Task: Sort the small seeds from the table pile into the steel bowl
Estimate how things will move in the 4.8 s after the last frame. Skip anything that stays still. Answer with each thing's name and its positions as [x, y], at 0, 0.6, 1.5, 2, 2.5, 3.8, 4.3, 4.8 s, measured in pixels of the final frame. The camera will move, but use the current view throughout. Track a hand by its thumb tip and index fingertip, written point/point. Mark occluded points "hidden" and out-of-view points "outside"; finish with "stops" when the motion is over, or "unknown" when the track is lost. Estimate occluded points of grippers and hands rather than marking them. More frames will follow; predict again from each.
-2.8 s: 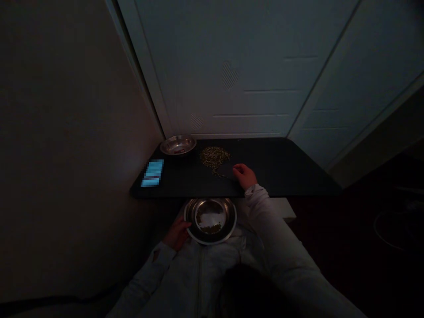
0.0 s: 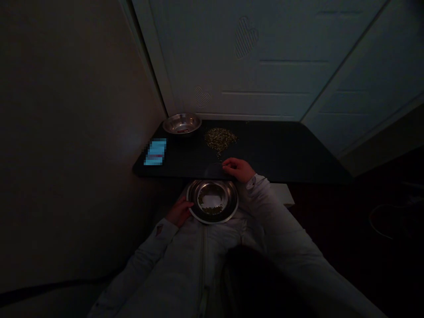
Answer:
clear plastic scraper card: [215, 170] [236, 151] [228, 157] [218, 162] [212, 168] [226, 156] [223, 157] [222, 157]
right hand: [223, 169]/[222, 167] [244, 149]/[244, 150] [234, 154]/[233, 154] [226, 161]/[225, 161] [220, 168]/[219, 166] [232, 154]/[232, 154] [230, 156]/[229, 156] [229, 157]/[228, 156]

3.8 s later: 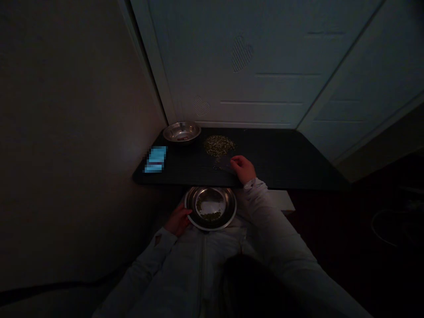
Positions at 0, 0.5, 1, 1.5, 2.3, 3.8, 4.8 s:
clear plastic scraper card: [225, 163] [221, 164] [221, 164] [217, 168] [214, 172] [221, 169] [220, 165]
right hand: [230, 162]/[230, 162] [228, 163]/[228, 163] [228, 164]/[227, 163] [225, 168]/[225, 167] [223, 172]/[222, 171] [227, 167]/[227, 168] [230, 164]/[230, 166]

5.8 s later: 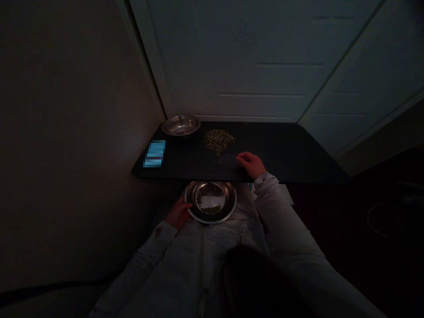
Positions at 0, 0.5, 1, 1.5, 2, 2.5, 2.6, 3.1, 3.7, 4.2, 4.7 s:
clear plastic scraper card: [229, 160] [229, 160] [226, 164] [229, 162] [227, 168] [225, 166] [224, 167] [222, 171] [237, 155] [232, 159] [232, 159]
right hand: [236, 159]/[236, 159] [236, 159]/[236, 160] [234, 162]/[234, 162] [238, 162]/[238, 164] [236, 168]/[235, 169] [233, 163]/[233, 164] [232, 165]/[232, 166] [230, 168]/[230, 169] [246, 156]/[247, 154] [242, 160]/[240, 157] [240, 161]/[239, 158]

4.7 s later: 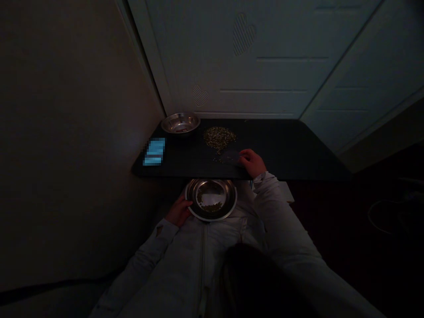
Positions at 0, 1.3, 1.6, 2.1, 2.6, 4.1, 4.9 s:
clear plastic scraper card: [231, 157] [223, 165] [221, 168] [235, 155] [231, 158] [228, 161] [228, 161]
right hand: [240, 159]/[238, 155] [231, 167]/[229, 164] [230, 169]/[228, 166] [244, 155]/[242, 153] [241, 158]/[239, 156] [237, 161]/[236, 159] [237, 162]/[235, 160]

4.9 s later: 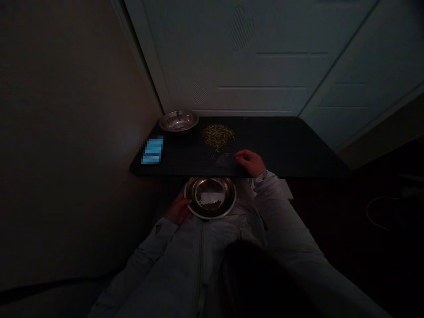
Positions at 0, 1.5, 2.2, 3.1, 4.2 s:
clear plastic scraper card: [227, 159] [229, 159] [221, 166] [228, 157] [221, 166]
right hand: [236, 159]/[234, 158] [237, 159]/[236, 159] [229, 165]/[227, 164] [237, 156]/[235, 155] [229, 164]/[228, 164]

